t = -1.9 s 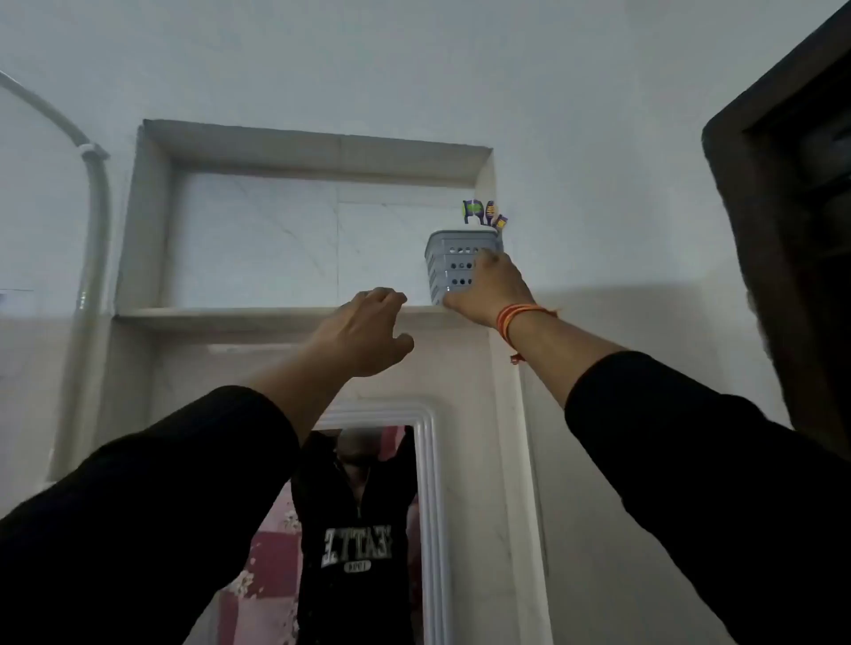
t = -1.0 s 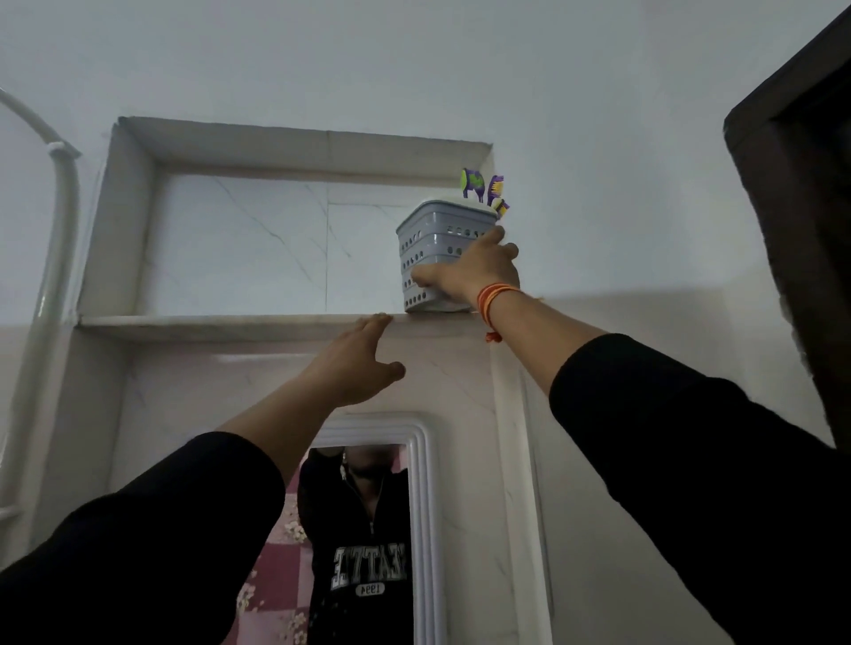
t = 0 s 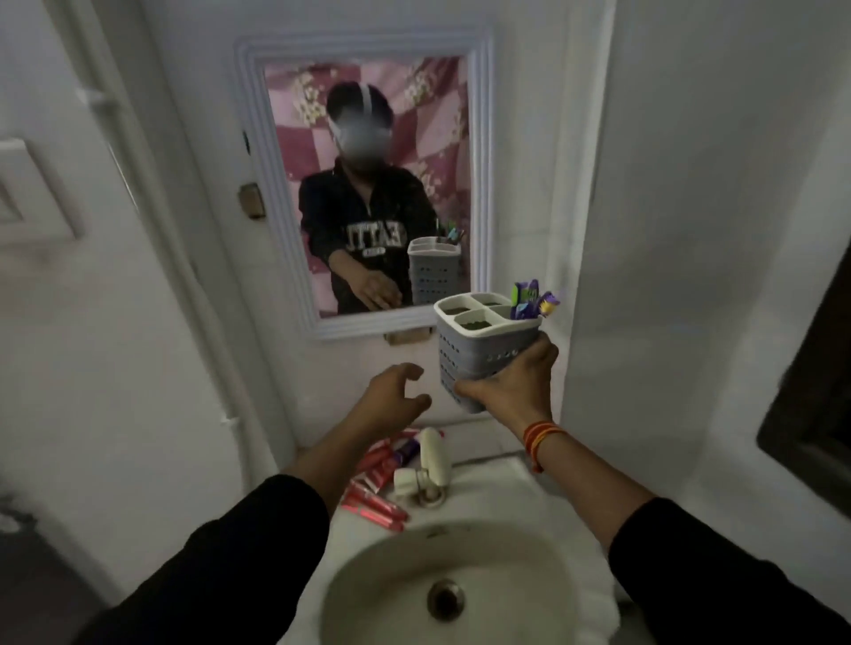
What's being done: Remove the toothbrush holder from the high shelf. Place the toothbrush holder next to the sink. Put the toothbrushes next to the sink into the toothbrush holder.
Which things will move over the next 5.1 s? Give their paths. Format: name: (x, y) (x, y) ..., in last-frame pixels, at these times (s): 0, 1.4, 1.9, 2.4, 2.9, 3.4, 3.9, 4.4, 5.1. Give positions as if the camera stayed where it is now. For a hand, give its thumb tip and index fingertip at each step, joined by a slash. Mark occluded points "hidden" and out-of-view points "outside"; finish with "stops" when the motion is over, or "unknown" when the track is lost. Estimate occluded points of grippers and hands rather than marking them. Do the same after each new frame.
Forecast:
grey perforated toothbrush holder: (484, 346) (481, 460) (479, 464) (480, 465) (483, 462) (481, 461) (482, 463) stops
red and purple tube with white cap: (403, 453) (431, 417) (461, 407) (481, 426) (494, 434) stops
small red toothpaste tube: hidden hidden (426, 428) (426, 428) (426, 428) (434, 438) (475, 394) (486, 431) hidden
left hand: (428, 397)/(418, 373) (436, 429)/(430, 411) (463, 396)/(472, 380) (490, 415)/(484, 397) (442, 419)/(439, 412) (434, 434)/(424, 434) (467, 396)/(467, 390) (488, 418)/(480, 418) (389, 452)/(381, 441)
right hand: (452, 384)/(521, 331) (478, 489)/(486, 460) (481, 507)/(499, 460) (480, 503)/(496, 466) (479, 501)/(499, 457) (485, 506)/(495, 453) (488, 507)/(499, 455) (483, 506)/(500, 453) (486, 516)/(500, 468)

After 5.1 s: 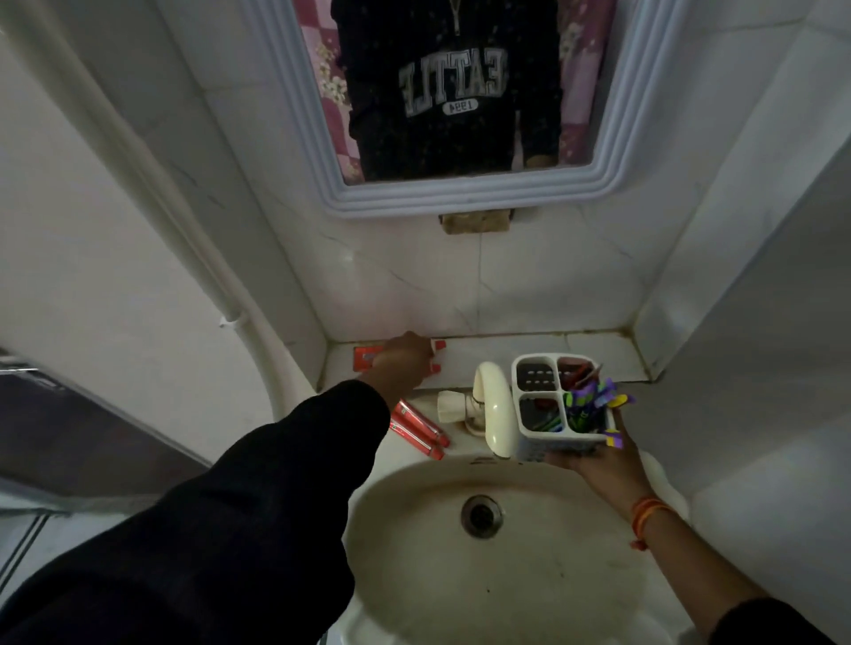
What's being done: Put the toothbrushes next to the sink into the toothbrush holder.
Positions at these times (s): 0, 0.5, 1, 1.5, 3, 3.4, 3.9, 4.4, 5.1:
small red toothpaste tube: (428, 367) (469, 351) (534, 373) (539, 412) stops
wide red toothpaste tube: (374, 355) (374, 355) hidden hidden (511, 317) (533, 371) stops
small red toothpaste tube: (422, 423) (422, 423) (422, 423) (422, 423) (422, 423) (422, 423) (422, 423) (424, 423) (417, 402)
left hand: (433, 367)/(425, 349) (470, 361)/(458, 347) (549, 371)/(538, 347) (534, 360)/(532, 357) (501, 297)/(508, 285) (547, 357)/(546, 343) (438, 365)/(430, 359) (392, 433)/(410, 397) (392, 401)/(395, 390)

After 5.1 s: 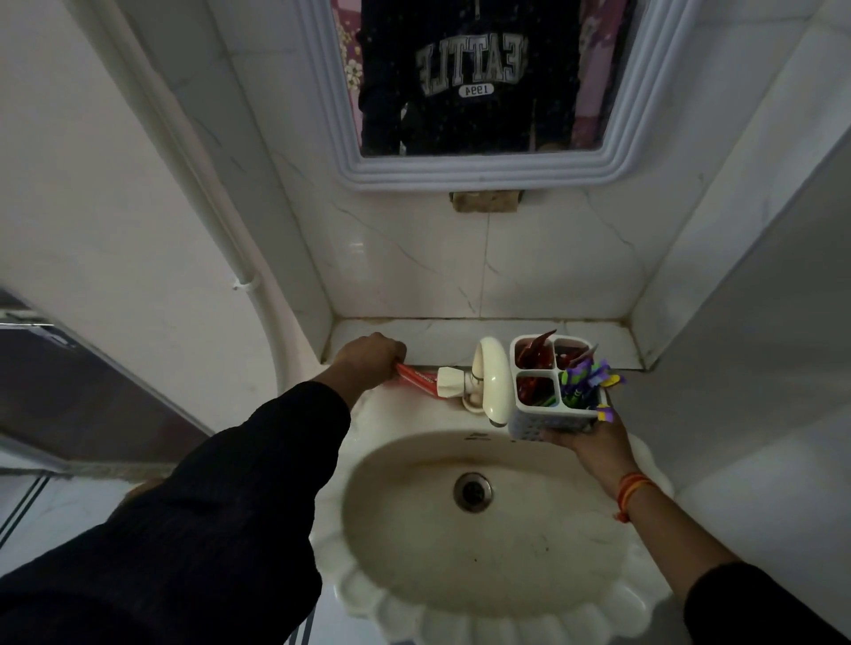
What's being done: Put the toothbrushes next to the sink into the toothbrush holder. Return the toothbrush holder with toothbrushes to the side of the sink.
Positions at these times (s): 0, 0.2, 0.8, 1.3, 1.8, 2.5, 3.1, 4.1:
grey perforated toothbrush holder: (553, 384) (554, 384) (551, 387) (554, 396) (552, 387) (553, 385) (548, 389) (611, 325)
small red toothpaste tube: (418, 378) (414, 371) (530, 298) (535, 387) (534, 389) (534, 389) hidden hidden
small red toothpaste tube: (414, 384) (414, 384) (414, 384) (419, 383) (422, 382) (461, 299) (547, 382) (613, 307)
left hand: (394, 374)/(396, 365) (394, 369)/(399, 357) (529, 282)/(527, 262) (554, 375)/(545, 359) (402, 382)/(410, 370) (459, 282)/(454, 276) (543, 368)/(544, 354) (605, 254)/(610, 283)
right hand: (543, 440)/(563, 398) (544, 439)/(564, 396) (543, 442)/(565, 394) (542, 441)/(564, 393) (539, 441)/(563, 395) (541, 440)/(561, 394) (544, 439)/(566, 392) (609, 361)/(630, 337)

